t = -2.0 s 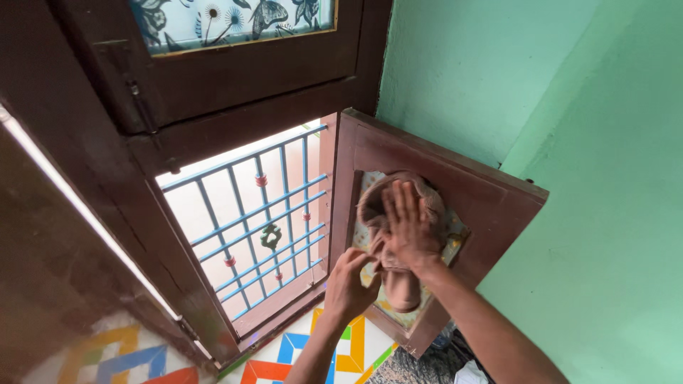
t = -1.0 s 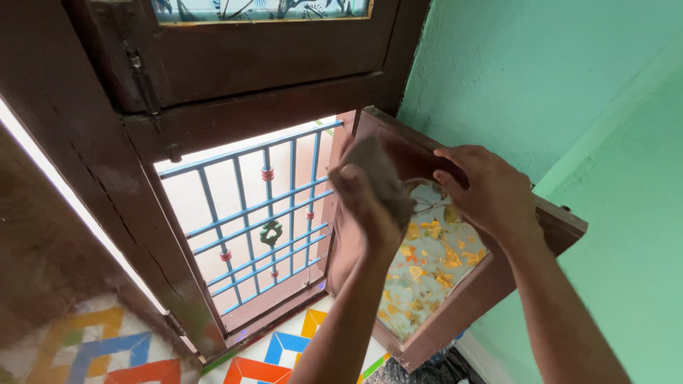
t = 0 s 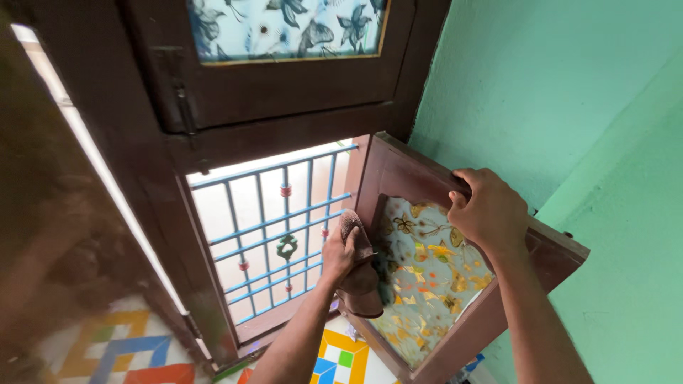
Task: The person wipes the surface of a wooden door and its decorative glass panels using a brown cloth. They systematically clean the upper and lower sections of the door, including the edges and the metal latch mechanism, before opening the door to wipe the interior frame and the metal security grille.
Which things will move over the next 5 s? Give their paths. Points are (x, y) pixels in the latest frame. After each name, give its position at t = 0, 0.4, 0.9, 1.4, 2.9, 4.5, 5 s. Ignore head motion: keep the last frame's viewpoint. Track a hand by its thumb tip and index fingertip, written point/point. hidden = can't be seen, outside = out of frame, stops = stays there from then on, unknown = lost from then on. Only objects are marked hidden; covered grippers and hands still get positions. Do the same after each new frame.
brown cloth: (359, 267) (326, 279) (256, 330) (122, 373) (223, 229) (161, 90) (175, 94)
short wooden shutter with arched glass: (435, 265) (433, 276) (415, 305) (412, 306) (444, 291) stops
tall wooden shutter with butterfly glass: (286, 41) (286, 41) (286, 41) (286, 41) (286, 41) (286, 41) outside
left hand: (356, 229)/(349, 223) (291, 228)/(306, 223) (191, 247)/(201, 224) (22, 283)/(56, 240) (109, 93)/(128, 93) outside outside
right hand: (453, 196)/(459, 175) (471, 201)/(478, 183) (479, 219)/(489, 207) (461, 223)/(482, 204) (281, 146)/(272, 88) unknown

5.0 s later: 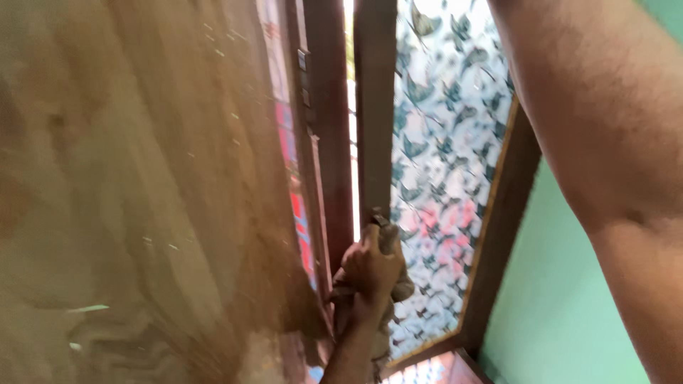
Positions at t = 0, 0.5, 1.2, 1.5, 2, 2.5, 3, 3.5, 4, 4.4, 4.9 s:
brown cloth: (379, 299) outside outside outside outside outside outside outside outside outside outside
tall wooden shutter with butterfly glass: (443, 176) (540, 192) (644, 198) (635, 209) (631, 216) (658, 318) stops
left hand: (396, 229)/(381, 230) (553, 346)/(485, 285) outside outside outside outside outside outside outside outside outside

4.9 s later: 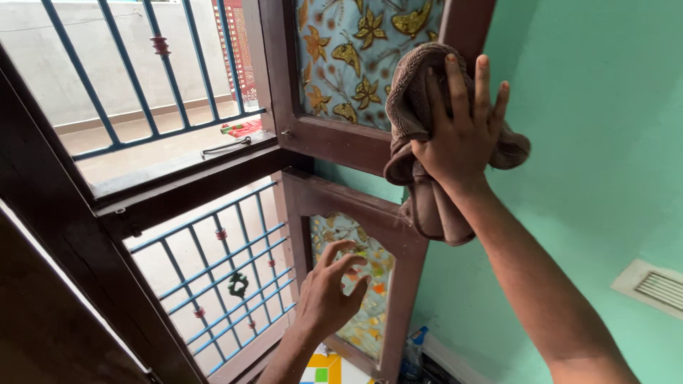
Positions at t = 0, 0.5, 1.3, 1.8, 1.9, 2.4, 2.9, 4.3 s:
brown cloth: (443, 144) (417, 186) (423, 220) (399, 271) (397, 265) (342, 217) (331, 217) (344, 219)
short wooden shutter with arched glass: (350, 277) (350, 277) (350, 277) (350, 277) (350, 277) (350, 277) (350, 277) (361, 260)
left hand: (364, 284)/(363, 267) (304, 191)/(303, 179) (320, 209)/(332, 184) (323, 214)/(333, 185) (324, 212)/(331, 186) (305, 234)/(295, 216) (311, 220)/(303, 211) (367, 194)/(344, 171)
right hand: (412, 117)/(432, 79) (375, 164)/(385, 148) (401, 210)/(405, 195) (399, 236)/(398, 224) (384, 230)/(391, 213) (301, 198)/(325, 185) (309, 204)/(323, 188) (447, 201)/(433, 199)

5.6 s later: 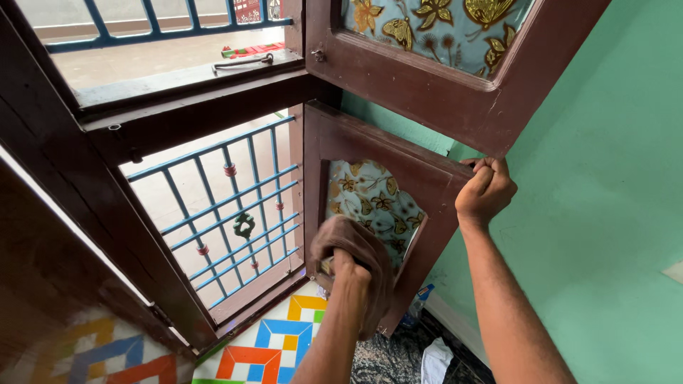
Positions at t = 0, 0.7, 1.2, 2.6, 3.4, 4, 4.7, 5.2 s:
brown cloth: (350, 267) (368, 198) (313, 180) (313, 184) (340, 185) (348, 217) (346, 210) (386, 249)
short wooden shutter with arched glass: (374, 219) (368, 205) (371, 207) (374, 205) (361, 199) (356, 196) (359, 200) (352, 203)
left hand: (367, 218)/(354, 212) (423, 187)/(384, 161) (324, 134)/(294, 137) (329, 134)/(301, 129) (382, 160)/(367, 139) (372, 189)/(346, 176) (383, 186)/(367, 168) (420, 242)/(411, 218)
right hand: (486, 170)/(474, 169) (424, 170)/(424, 163) (367, 141)/(388, 138) (371, 140)/(400, 154) (434, 146)/(443, 151) (447, 150)/(447, 162) stops

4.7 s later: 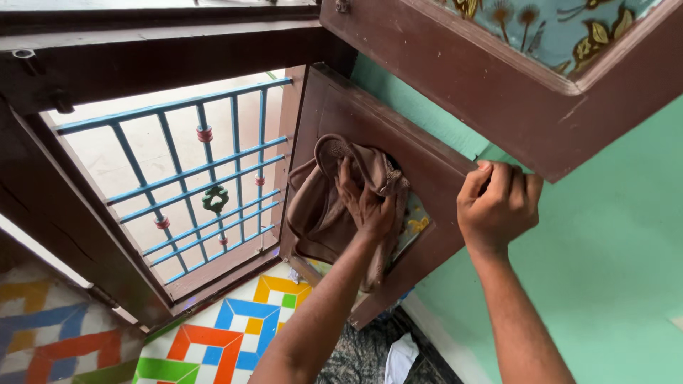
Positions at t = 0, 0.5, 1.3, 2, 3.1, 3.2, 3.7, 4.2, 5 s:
brown cloth: (347, 205) (385, 252) (371, 228) (334, 243) (340, 208) (337, 215) (360, 208) (381, 245) (367, 235)
short wooden shutter with arched glass: (371, 203) (364, 205) (389, 202) stops
left hand: (393, 183)/(377, 160) (424, 251)/(418, 222) (336, 136)/(339, 104) (342, 131)/(361, 102) (365, 138)/(368, 100) (366, 140)/(368, 101) (367, 137)/(368, 98) (371, 138)/(365, 92) (355, 152)/(350, 111)
right hand: (491, 163)/(485, 170) (493, 161)/(486, 167) (346, 194)/(362, 173) (320, 227)/(321, 205) (325, 185)/(336, 167) (323, 200)/(331, 181) (349, 185)/(377, 169) (361, 220)/(392, 219) (348, 211)/(373, 206)

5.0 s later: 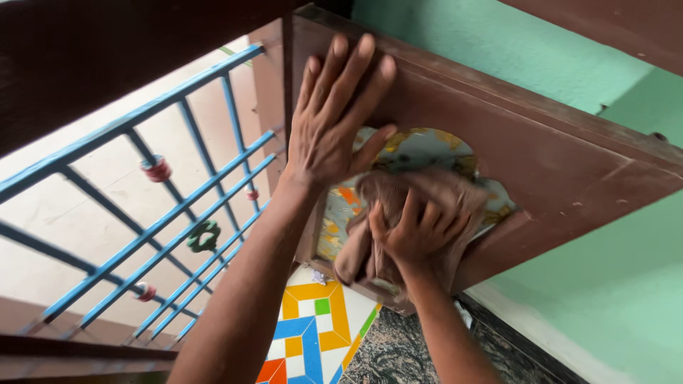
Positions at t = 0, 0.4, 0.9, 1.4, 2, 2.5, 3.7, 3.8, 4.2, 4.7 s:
brown cloth: (411, 229) (347, 230) (363, 232) (336, 261) (350, 292) (396, 222) (391, 268) (379, 279) (418, 251) (373, 298)
left hand: (388, 130)/(377, 70) (293, 205)/(242, 146) (302, 206)/(244, 145) (301, 211)/(248, 148) (302, 210)/(248, 149) (304, 212)/(247, 148) (300, 207)/(240, 158) stops
right hand: (378, 205)/(409, 192) (321, 214)/(330, 186) (336, 214)/(341, 186) (321, 254)/(317, 232) (346, 288)/(331, 274) (374, 208)/(395, 181) (374, 257)/(405, 248) (367, 269)/(390, 256) (389, 237)/(433, 231) (366, 285)/(377, 273)

